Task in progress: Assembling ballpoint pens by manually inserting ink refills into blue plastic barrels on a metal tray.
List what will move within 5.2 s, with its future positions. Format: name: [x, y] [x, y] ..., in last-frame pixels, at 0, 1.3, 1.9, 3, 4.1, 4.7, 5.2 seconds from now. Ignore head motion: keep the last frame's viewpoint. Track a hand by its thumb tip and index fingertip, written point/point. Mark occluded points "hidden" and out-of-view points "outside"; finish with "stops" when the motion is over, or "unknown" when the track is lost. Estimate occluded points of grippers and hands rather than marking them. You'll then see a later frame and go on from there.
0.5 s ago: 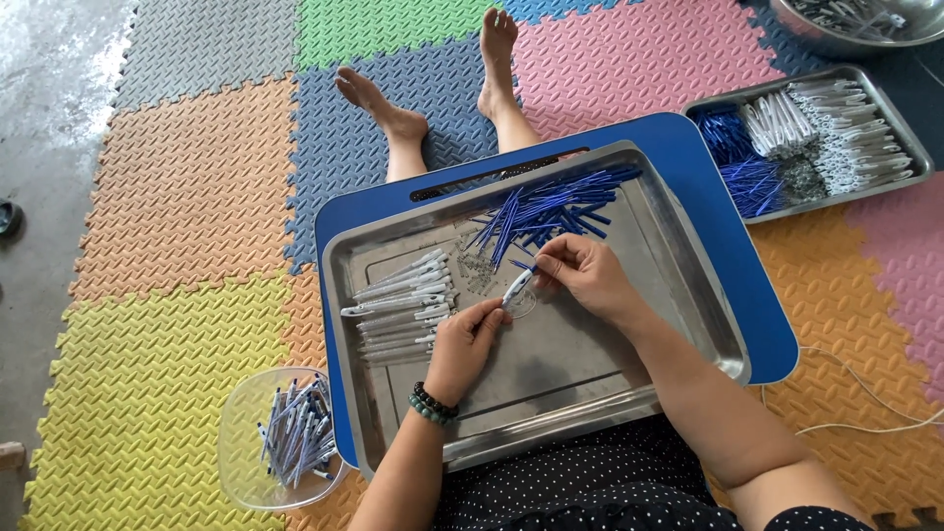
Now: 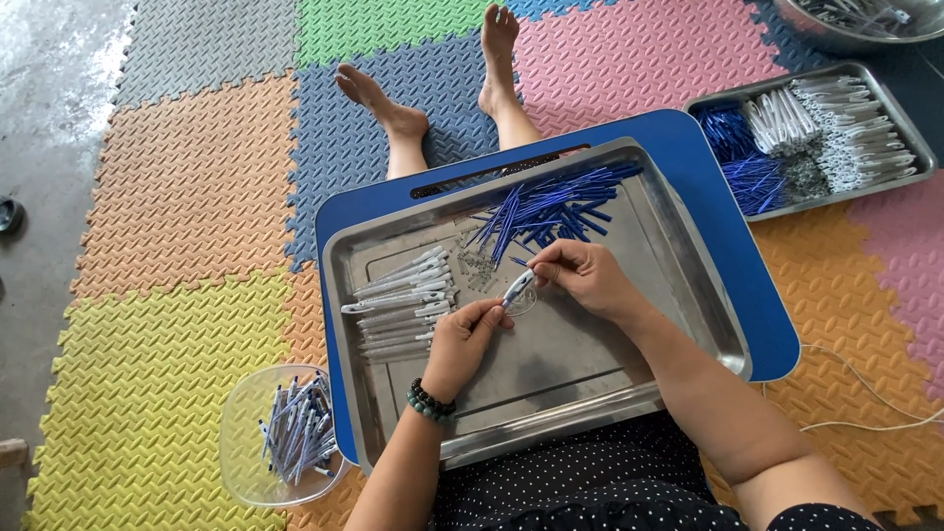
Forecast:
white pen with blue insert: [516, 288] [299, 311] hidden hidden hidden hidden hidden
white pen barrel: hidden hidden hidden [521, 296] [457, 315] [489, 280] [511, 304]
left hand: [495, 311]/[506, 300] [295, 341]/[292, 328] [375, 329]/[378, 308] [523, 321]/[519, 317] [457, 345]/[455, 343] [494, 311]/[497, 300] [506, 334]/[508, 303]
right hand: [537, 262]/[531, 271] [515, 283]/[506, 274] [508, 286]/[508, 283] [549, 250]/[551, 244] [560, 255]/[562, 254] [579, 231]/[584, 208] [571, 226]/[574, 220]

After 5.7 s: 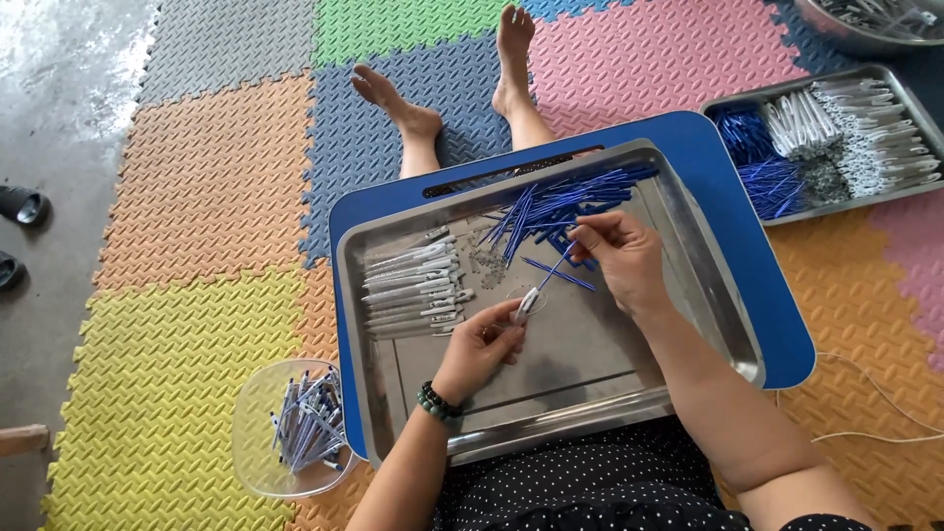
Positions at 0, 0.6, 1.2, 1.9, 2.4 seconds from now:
white pen barrel: [525, 305] [510, 299] [506, 294] [522, 302] [522, 303]
left hand: [519, 334]/[521, 304] [512, 325]/[511, 300] [504, 316]/[503, 292] [510, 328]/[512, 312] [509, 332]/[507, 316]
right hand: [582, 229]/[579, 220] [569, 259]/[572, 256] [551, 273]/[541, 267] [554, 263]/[550, 261] [542, 283]/[540, 285]

